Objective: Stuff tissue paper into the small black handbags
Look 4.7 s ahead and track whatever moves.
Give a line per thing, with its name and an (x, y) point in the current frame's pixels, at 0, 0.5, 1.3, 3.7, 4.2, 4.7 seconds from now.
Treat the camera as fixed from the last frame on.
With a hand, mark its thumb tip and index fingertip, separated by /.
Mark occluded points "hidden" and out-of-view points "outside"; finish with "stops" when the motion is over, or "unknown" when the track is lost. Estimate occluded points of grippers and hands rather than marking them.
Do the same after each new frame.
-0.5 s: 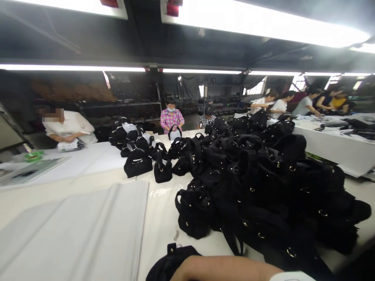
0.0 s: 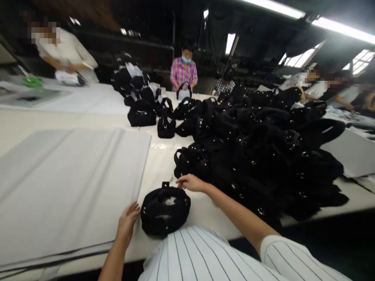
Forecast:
small black handbag: (165, 211) (165, 212) (176, 211) stops
white tissue paper sheet: (169, 203) (164, 205) (175, 211) stops
white tissue paper sheet: (70, 187) (70, 187) (70, 187) (107, 169) (90, 170) (126, 134)
left hand: (141, 213)/(138, 205) (154, 203)/(148, 202) (140, 222)/(137, 217) (109, 179)/(111, 173) (117, 170)/(116, 155) (138, 175)/(132, 162)
right hand: (186, 190)/(175, 189) (177, 201)/(179, 194) unknown

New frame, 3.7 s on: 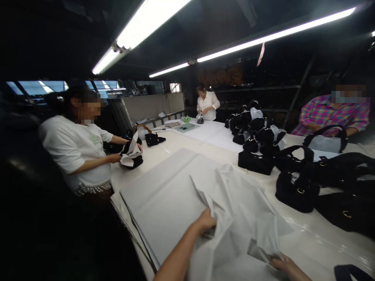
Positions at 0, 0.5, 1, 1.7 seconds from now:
white tissue paper sheet: (234, 222) (256, 246) (321, 220) hidden
left hand: (227, 232)/(225, 220) (279, 264)/(280, 235) outside/(313, 273) unknown
right hand: (267, 262)/(265, 255) (279, 229)/(270, 233) outside/(340, 270) unknown

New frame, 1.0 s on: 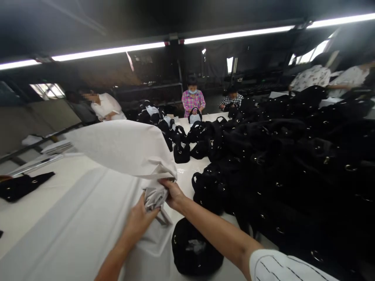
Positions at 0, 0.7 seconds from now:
white tissue paper sheet: (144, 168) (167, 169)
left hand: (154, 206)/(150, 193) (150, 212)/(152, 182)
right hand: (158, 180)/(157, 183) (170, 208)/(163, 189)

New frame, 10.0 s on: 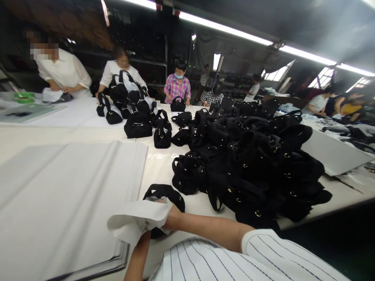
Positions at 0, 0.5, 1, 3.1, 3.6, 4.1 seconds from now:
small black handbag: (164, 205) (161, 204) (160, 207) (160, 217) (162, 218) (162, 220)
white tissue paper sheet: (141, 219) (152, 216) (151, 206) hidden (156, 224) (159, 214)
right hand: (155, 213)/(154, 221) (160, 214)/(158, 212) (153, 212)/(146, 214) unknown

